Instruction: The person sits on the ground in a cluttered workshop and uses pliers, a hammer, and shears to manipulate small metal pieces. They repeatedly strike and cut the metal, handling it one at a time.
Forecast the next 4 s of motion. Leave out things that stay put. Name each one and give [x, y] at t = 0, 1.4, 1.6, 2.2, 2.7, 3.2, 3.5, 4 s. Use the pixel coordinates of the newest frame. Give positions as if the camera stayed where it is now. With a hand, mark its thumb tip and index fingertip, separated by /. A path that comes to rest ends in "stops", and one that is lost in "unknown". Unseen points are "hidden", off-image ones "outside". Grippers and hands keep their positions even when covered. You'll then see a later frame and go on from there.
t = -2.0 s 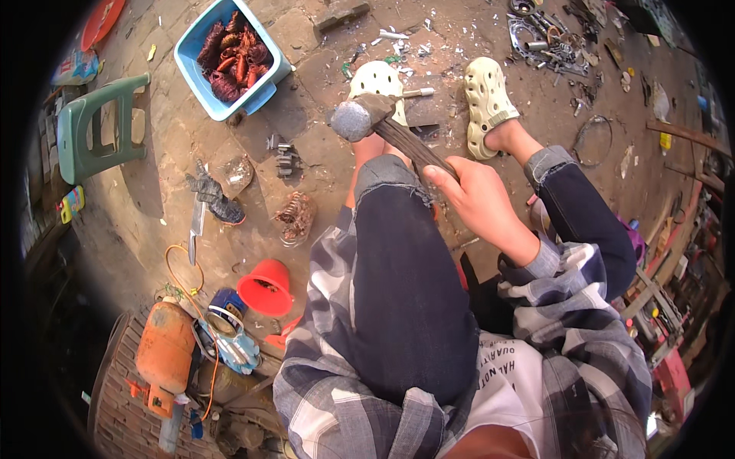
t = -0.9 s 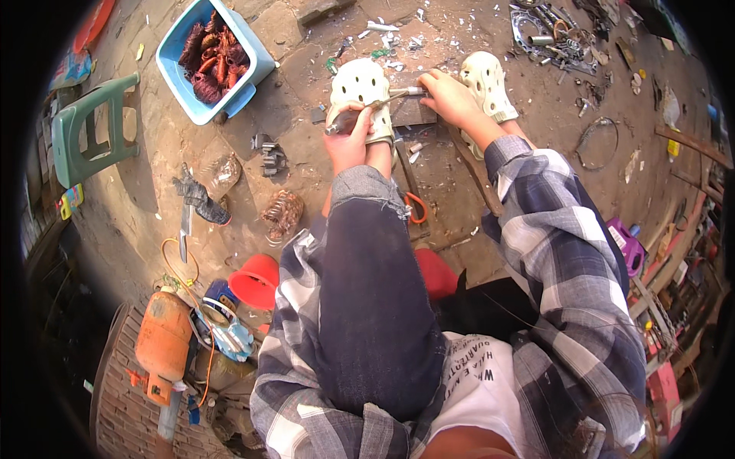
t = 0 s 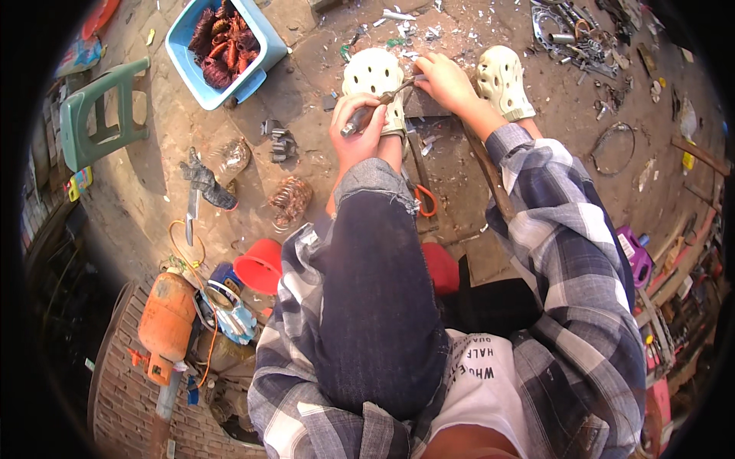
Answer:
wooden-handled hammer: [479, 151] [474, 150] [476, 148] [256, 246] [271, 250] [256, 245] [400, 138] [368, 144]
brown-handled screwdriver: [365, 114] [361, 103] [358, 101] [355, 94] [358, 95] [356, 93] hidden hidden
left hand: [380, 109]/[375, 103] [376, 92]/[368, 91] [376, 88]/[368, 88] [375, 83]/[368, 82] [379, 84]/[371, 84] [376, 81]/[374, 82] [374, 79]/[372, 79] [395, 82]/[389, 78]
right hand: [420, 83]/[420, 69] [456, 115]/[459, 128] [465, 120]/[457, 133] [340, 277]/[377, 264] [331, 264]/[366, 261] [302, 269]/[342, 265] [402, 170]/[417, 190] [360, 174]/[391, 193]

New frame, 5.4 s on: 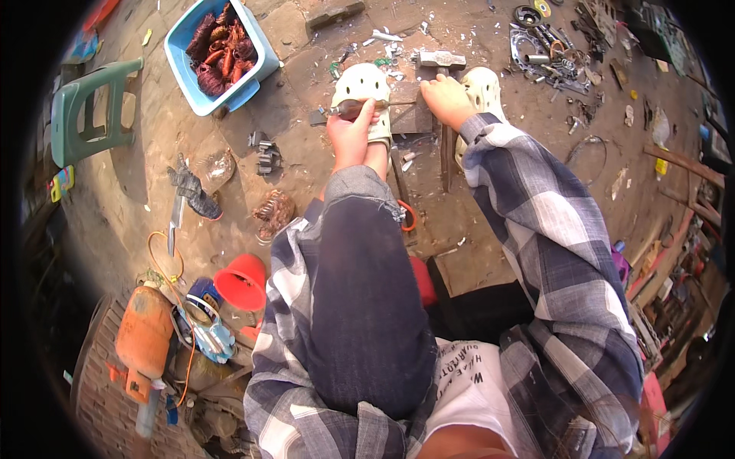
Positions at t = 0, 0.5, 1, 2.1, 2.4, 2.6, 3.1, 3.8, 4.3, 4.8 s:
brown-handled screwdriver: [362, 108] [358, 118] [355, 126] [356, 127] [355, 127] [361, 126] [348, 106] [328, 135] [312, 136] [305, 135]
silver metal sleeve: hidden hidden hidden hidden hidden [444, 100] [380, 97] [360, 120] [343, 118] [275, 101]
dark brassy metal tube: hidden hidden hidden hidden hidden hidden [406, 109] [385, 122] [369, 134] [396, 123]
left hand: [372, 103]/[369, 101] [366, 112]/[366, 110] [362, 119]/[363, 123] [363, 121]/[364, 123] [363, 122]/[364, 124] [366, 115]/[369, 119] [390, 106]/[386, 85] [366, 125]/[369, 109] [334, 115]/[345, 105] [253, 104]/[273, 89]
right hand: [432, 97]/[429, 92] [436, 88]/[443, 82] [436, 86]/[438, 88] [439, 95]/[438, 93] [438, 105]/[444, 99] [455, 94]/[465, 91] [420, 109]/[417, 100] [391, 138]/[390, 164] [382, 134]/[396, 167] [416, 127]/[422, 163]

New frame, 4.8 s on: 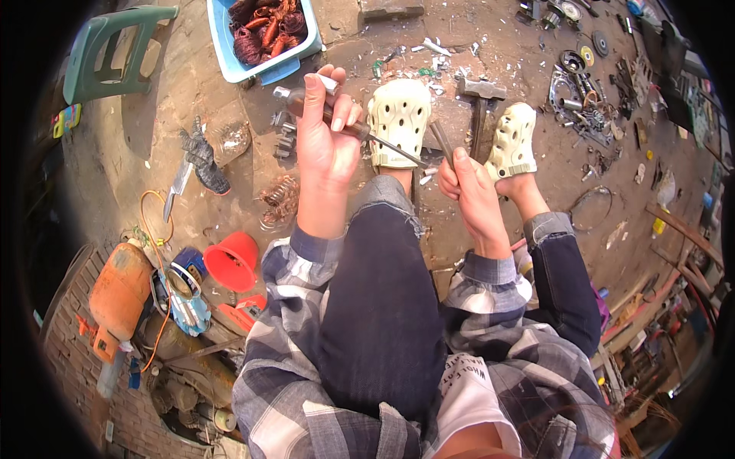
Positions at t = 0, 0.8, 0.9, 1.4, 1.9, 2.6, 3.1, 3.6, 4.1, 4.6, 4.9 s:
brown-handled screwdriver: [350, 127] [384, 145] [385, 148] [385, 149] [392, 144] [395, 143] [395, 141] [405, 131] [396, 130] [375, 123] [347, 86]
silver metal sleeve: [325, 83] [379, 99] [379, 101] [384, 105] [385, 104] [405, 104] [410, 107] [441, 114] [453, 115] [443, 113] [443, 113]
dark brassy metal tube: [441, 139] [548, 99] [554, 92] [554, 103] [453, 189] [452, 159] [459, 127] stops
left hand: [304, 79]/[328, 70] [368, 89]/[386, 90] [368, 90]/[386, 91] [374, 91]/[391, 94] [373, 87]/[388, 88] [390, 96]/[407, 93] [398, 104]/[407, 96] [434, 124]/[437, 96] [410, 110]/[417, 88] [382, 99]/[385, 80] [358, 88]/[353, 76]
right hand: [460, 149]/[456, 185] [546, 97]/[532, 99] [555, 97]/[543, 99] [567, 112]/[549, 106] [493, 154]/[491, 140] [488, 164]/[493, 139] [474, 135]/[482, 123] [457, 122]/[442, 116] [443, 115]/[452, 108] [485, 145]/[501, 141] [467, 140]/[480, 134]

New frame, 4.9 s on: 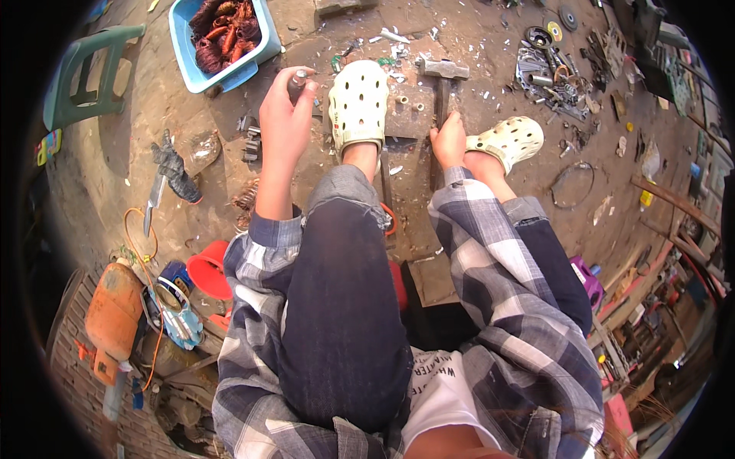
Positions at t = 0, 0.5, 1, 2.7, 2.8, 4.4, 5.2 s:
wooden-handled hammer: [442, 103] [453, 91] [443, 132] [427, 166] [430, 165] hidden [418, 202]
brown-handled screwdriver: [297, 87] [308, 107] [299, 127] hidden hidden hidden hidden
silver metal sleeve: [402, 102] [402, 102] [402, 102] [441, 115] [441, 115] [539, 333] [391, 161]
left hand: [308, 87]/[303, 76] [318, 103]/[315, 95] [382, 111]/[382, 108] [429, 112]/[429, 101] [427, 115]/[428, 103] [536, 327]/[545, 319] [409, 159]/[399, 152]
right hand: [434, 127]/[447, 120] [460, 74]/[440, 79] [438, 140]/[434, 151] [425, 157]/[409, 170] [429, 157]/[412, 168] unknown

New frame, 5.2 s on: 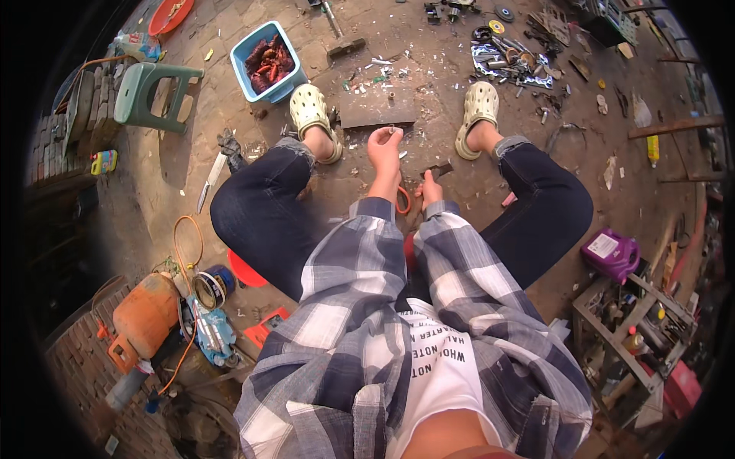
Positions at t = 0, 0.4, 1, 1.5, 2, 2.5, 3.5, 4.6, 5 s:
wooden-handled hammer: [430, 184] [442, 198] [452, 127] [446, 127] [452, 136] [447, 142] [451, 141] [458, 129] [454, 138]
silver metal sleeve: [392, 130] [408, 115] [403, 112] [403, 112] [400, 113] [404, 112] [413, 116] [403, 115] [413, 110]
left hand: [405, 127]/[398, 126] [413, 119]/[406, 114] [366, 109]/[365, 113] [321, 117]/[324, 114] [401, 117]/[392, 110] [406, 116]/[401, 111] [417, 119]/[411, 112] [402, 121]/[396, 113] [414, 114]/[409, 108]
right hand: [430, 167]/[424, 182] [436, 180]/[432, 195] [434, 125]/[427, 141] [429, 123]/[426, 140] [437, 132]/[429, 149] [436, 138]/[428, 155] [439, 137]/[432, 155] [440, 123]/[434, 141] [441, 134]/[433, 153]

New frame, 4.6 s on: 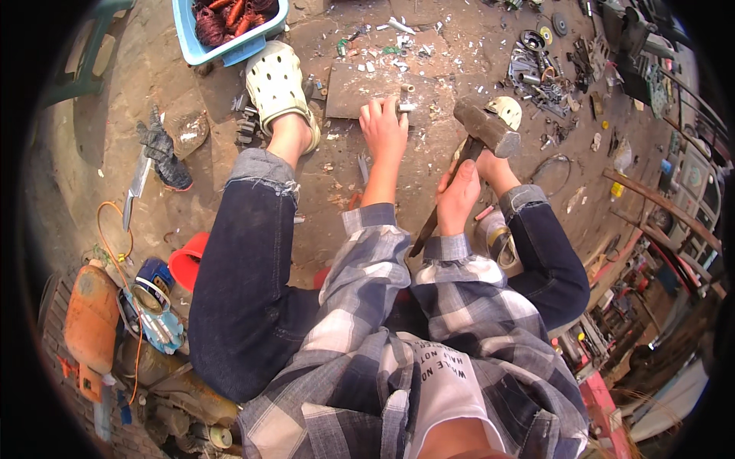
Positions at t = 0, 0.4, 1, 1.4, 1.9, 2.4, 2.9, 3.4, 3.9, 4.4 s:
wooden-handled hammer: [471, 153] [457, 153] [460, 152] [446, 169] [428, 182] [426, 179] [430, 177] [426, 165] [416, 180] [420, 197]
silver metal sleeve: [405, 108] [419, 106] [431, 115] [450, 117] [481, 123] [521, 132] [536, 139] [502, 186] [265, 278] [286, 224]
left hand: [400, 114]/[396, 103] [419, 111]/[416, 102] [430, 123]/[425, 107] [433, 142]/[435, 135] [431, 126]/[433, 122] [520, 143]/[522, 124] [533, 154]/[530, 131] [499, 193]/[497, 179] [283, 265]/[241, 254] [303, 224]/[270, 206]
right hand: [469, 161]/[449, 173] [457, 163]/[439, 178] [462, 161]/[443, 177] [449, 168]/[435, 184] [435, 170]/[426, 185] [460, 124]/[453, 140] [460, 120]/[453, 136] [437, 154]/[437, 166] [401, 187]/[415, 182] [351, 206]/[370, 195]

